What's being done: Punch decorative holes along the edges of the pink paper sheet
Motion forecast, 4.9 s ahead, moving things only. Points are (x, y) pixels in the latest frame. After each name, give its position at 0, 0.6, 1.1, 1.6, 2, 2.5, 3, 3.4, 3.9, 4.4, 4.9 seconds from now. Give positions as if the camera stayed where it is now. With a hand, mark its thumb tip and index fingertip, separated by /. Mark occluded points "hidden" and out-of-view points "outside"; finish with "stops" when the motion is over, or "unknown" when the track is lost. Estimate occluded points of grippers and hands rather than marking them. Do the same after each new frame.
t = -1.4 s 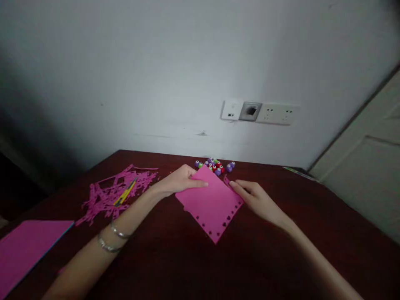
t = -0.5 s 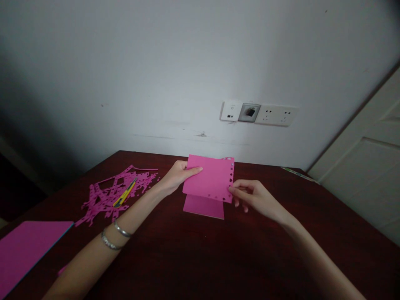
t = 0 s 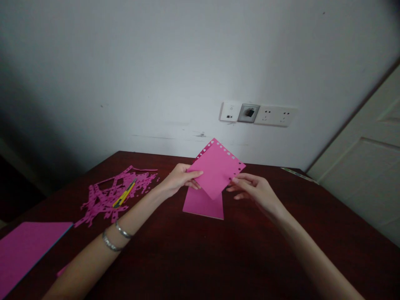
pink paper sheet: (215, 167) (213, 214) (220, 232) (219, 244) (220, 238) (228, 239) (226, 230) (228, 237) (231, 243) (230, 239) (233, 221)
left hand: (205, 174)/(203, 178) (218, 196)/(213, 200) (221, 199)/(217, 205) (226, 209)/(213, 217) (225, 205)/(213, 213) (224, 206)/(214, 212) (223, 209)/(215, 213) (223, 212)/(213, 216) (224, 215)/(215, 218) (226, 215)/(216, 220) (212, 209)/(211, 209)
right hand: (234, 180)/(231, 180) (223, 203)/(224, 211) (223, 210)/(221, 213) (218, 219)/(222, 223) (216, 215)/(227, 224) (218, 217)/(226, 224) (221, 218)/(226, 219) (220, 221)/(231, 224) (221, 226)/(234, 226) (222, 228)/(227, 230) (225, 204)/(228, 206)

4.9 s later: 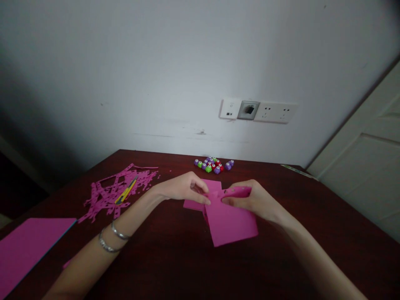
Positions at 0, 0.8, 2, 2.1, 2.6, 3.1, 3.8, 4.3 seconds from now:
pink paper sheet: (231, 217) (208, 211) (200, 229) (202, 229) (212, 206) (228, 245) (220, 233) (223, 248)
left hand: (211, 206)/(210, 205) (210, 179)/(204, 181) (210, 220)/(212, 221) (209, 222)/(211, 223) (218, 193)/(216, 198) (221, 199)/(218, 203) (221, 206)/(215, 209) (221, 211)/(215, 214)
right hand: (223, 201)/(227, 202) (220, 203)/(220, 204) (218, 208)/(215, 217) (217, 206)/(213, 216) (221, 195)/(220, 196) (221, 207)/(219, 212) (218, 211)/(222, 219) (217, 218)/(223, 223)

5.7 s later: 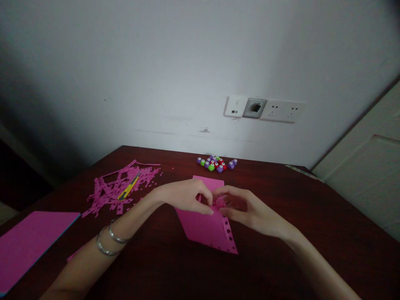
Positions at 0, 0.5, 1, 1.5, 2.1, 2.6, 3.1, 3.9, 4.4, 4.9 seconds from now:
pink paper sheet: (206, 226) (200, 229) (208, 228) (208, 234) (218, 229) (218, 214) (216, 223) (213, 214) (212, 209) (225, 198)
left hand: (212, 214)/(209, 216) (211, 214)/(207, 218) (218, 214)/(213, 217) (222, 211)/(220, 215) (222, 202)/(221, 207) (224, 198)/(214, 203) (223, 200)/(204, 201) (216, 192)/(213, 197) (213, 187)/(212, 190) (210, 184)/(207, 187)
right hand: (222, 213)/(212, 198) (219, 212)/(219, 220) (219, 207)/(221, 221) (222, 203)/(228, 218) (226, 194)/(228, 208) (226, 187)/(226, 200) (233, 181)/(239, 196) (233, 186)/(240, 199) (237, 185)/(235, 196) (235, 186)/(232, 192)

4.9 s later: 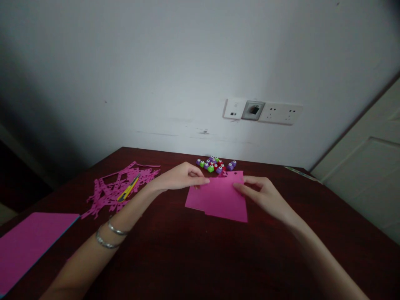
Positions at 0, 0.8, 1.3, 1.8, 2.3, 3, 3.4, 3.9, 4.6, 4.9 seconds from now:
pink paper sheet: (224, 197) (224, 245) (222, 250) (226, 230) (220, 210) (198, 226) (212, 222) (220, 230) stops
left hand: (209, 183)/(206, 187) (227, 201)/(211, 207) (225, 202)/(213, 208) (219, 193)/(215, 191) (219, 196)/(214, 190) (212, 208)/(207, 209) (219, 207)/(214, 210) (221, 205)/(218, 210) (224, 200)/(225, 205) (224, 200)/(223, 204)
right hand: (233, 185)/(230, 191) (221, 212)/(218, 220) (220, 215)/(216, 222) (225, 196)/(230, 212) (223, 187)/(224, 189) (222, 211)/(218, 210) (220, 199)/(221, 210) (219, 194)/(224, 210) (223, 189)/(229, 205) (224, 189)/(229, 205)

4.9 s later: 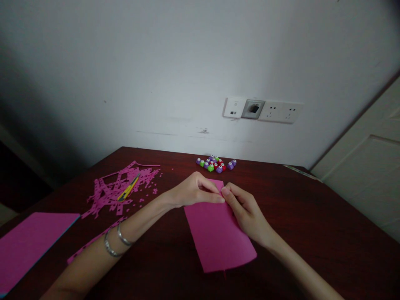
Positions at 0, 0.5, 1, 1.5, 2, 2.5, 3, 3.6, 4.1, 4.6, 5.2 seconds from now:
pink paper sheet: (219, 233) (216, 230) (215, 231) (220, 225) (222, 204) (220, 201) (219, 196) (228, 207) (230, 241) (219, 236) (220, 240)
punched pink paper strip: hidden hidden hidden hidden hidden hidden hidden hidden (197, 224) (190, 229) (188, 236)
left hand: (224, 202)/(224, 205) (223, 199)/(223, 202) (223, 199)/(223, 201) (220, 193)/(219, 194) (214, 199)/(214, 196) (211, 192)/(210, 193) (210, 186)/(208, 187) (202, 172)/(201, 169) (231, 205)/(220, 212) (228, 203)/(218, 209) (228, 207)/(217, 212)
right hand: (224, 191)/(229, 207) (223, 189)/(225, 203) (223, 188)/(224, 202) (228, 184)/(224, 197) (231, 182)/(237, 194) (233, 179)/(235, 190) (237, 176)/(234, 182) (233, 193)/(228, 197) (227, 216)/(226, 224) (225, 215)/(225, 225) (225, 212)/(230, 225)

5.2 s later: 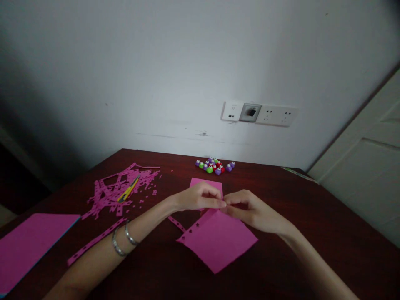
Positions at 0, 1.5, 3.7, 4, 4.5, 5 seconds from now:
pink paper sheet: (218, 237) (220, 231) (210, 195) (206, 196) stops
punched pink paper strip: (188, 232) (196, 224) (124, 165) hidden hidden hidden
left hand: (226, 205)/(215, 210) (226, 205)/(213, 209) (134, 166)/(124, 168) (139, 163)/(133, 161) (191, 181)/(189, 178) (193, 185)/(191, 179)
right hand: (223, 210)/(228, 223) (219, 222)/(218, 224) (220, 190)/(221, 195) (215, 195)/(218, 199) (225, 194)/(225, 192) (227, 190)/(229, 182)

